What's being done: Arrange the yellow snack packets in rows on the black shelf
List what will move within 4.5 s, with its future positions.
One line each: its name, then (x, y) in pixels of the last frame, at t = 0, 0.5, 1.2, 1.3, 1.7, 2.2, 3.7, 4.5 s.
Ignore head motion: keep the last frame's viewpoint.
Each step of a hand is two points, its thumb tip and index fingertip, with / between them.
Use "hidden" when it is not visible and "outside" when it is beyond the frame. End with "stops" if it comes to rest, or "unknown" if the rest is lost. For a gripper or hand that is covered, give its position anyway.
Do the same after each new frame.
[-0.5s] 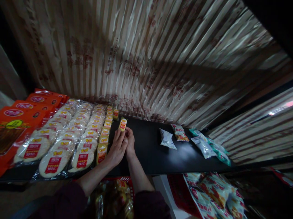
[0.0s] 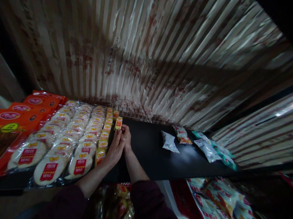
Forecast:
yellow snack packet: (119, 123) (117, 122) (116, 121) (117, 121) (117, 119) (117, 118) (116, 118) (113, 124)
left hand: (123, 138)/(122, 131) (121, 136)/(120, 129) (123, 137)/(120, 128) (123, 137)/(120, 128) (123, 139)/(121, 130) (123, 138)/(119, 130) (123, 138)/(121, 131) (135, 185)/(138, 171)
right hand: (118, 130)/(121, 127) (117, 127)/(120, 125) (118, 127)/(120, 124) (117, 126)/(121, 121) (116, 122)/(120, 116) (116, 120)/(119, 114) (116, 117)/(119, 114) (124, 148)/(121, 144)

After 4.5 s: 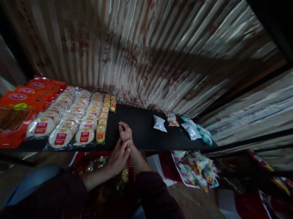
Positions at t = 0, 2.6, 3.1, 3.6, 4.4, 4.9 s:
yellow snack packet: hidden (99, 191) (98, 190) (96, 186) (93, 192) (93, 187)
left hand: (129, 148)/(132, 140) (98, 199)/(97, 190) (96, 195)/(93, 189) (95, 194)/(96, 191) (87, 194)/(95, 188) (90, 192)/(94, 187)
right hand: (121, 126)/(118, 124) (110, 184)/(107, 185) (102, 192)/(102, 180) (101, 190)/(101, 181) (102, 193)/(101, 184) (100, 195)/(99, 188)

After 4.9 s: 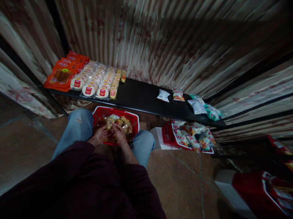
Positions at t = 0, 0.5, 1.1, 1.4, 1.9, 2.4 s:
yellow snack packet: (109, 124) (111, 123) (115, 123) (117, 121) (122, 113) (126, 98)
left hand: (108, 127)/(110, 126) (111, 128)/(109, 124) (112, 130)/(113, 123) (112, 128)/(114, 122) (117, 120)/(119, 115) (122, 105)/(124, 100)
right hand: (113, 127)/(113, 125) (112, 127)/(112, 126) (113, 125)/(113, 123) (116, 124)/(116, 121) (122, 117)/(123, 114) (126, 104)/(127, 101)

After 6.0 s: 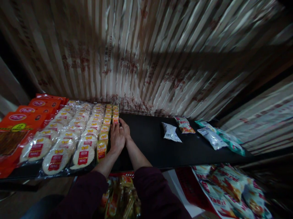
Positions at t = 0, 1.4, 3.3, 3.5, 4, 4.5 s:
left hand: (121, 128)/(121, 123) (122, 146)/(123, 141) outside outside outside outside
right hand: (119, 127)/(117, 118) (122, 136)/(120, 134) outside/(109, 212) outside outside outside

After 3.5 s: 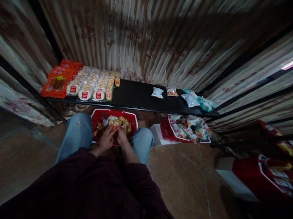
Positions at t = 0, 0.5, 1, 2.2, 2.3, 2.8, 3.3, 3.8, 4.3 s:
yellow snack packet: (115, 126) (112, 129) (109, 130) (104, 130) (104, 130) (105, 127) (109, 126) (111, 126) (111, 125)
left hand: (112, 138)/(117, 130) (111, 134)/(109, 129) (109, 133)/(109, 129) (102, 132)/(106, 129) (102, 133)/(106, 130) (105, 131)/(104, 130) (108, 132)/(105, 130) (110, 133)/(109, 130) (110, 130)/(109, 128)
right hand: (117, 126)/(118, 125) (114, 129)/(116, 128) (110, 134)/(111, 131) (111, 130)/(111, 127) (111, 130)/(110, 127) (107, 134)/(107, 129) (109, 131)/(108, 131) (111, 130)/(110, 130) (112, 129)/(110, 127)

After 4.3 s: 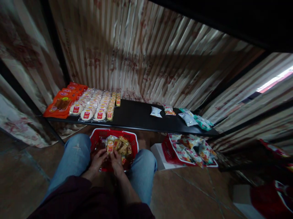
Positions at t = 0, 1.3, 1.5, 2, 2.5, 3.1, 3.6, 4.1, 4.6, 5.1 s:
yellow snack packet: (110, 147) (118, 135) (120, 130) (122, 116) (122, 111) (121, 106) (120, 105) stops
left hand: (109, 153)/(107, 151) (115, 140)/(115, 137) (116, 136)/(118, 132) (119, 123)/(122, 119) (122, 116)/(122, 114) (122, 111)/(121, 109) (122, 110)/(122, 107) unknown
right hand: (111, 152)/(109, 149) (119, 140)/(119, 137) (121, 135)/(121, 132) (124, 121)/(125, 118) (124, 117)/(123, 114) (122, 111)/(122, 108) (122, 110)/(121, 107) (121, 108)/(121, 107) (121, 106)/(121, 105) (120, 106)/(120, 104)

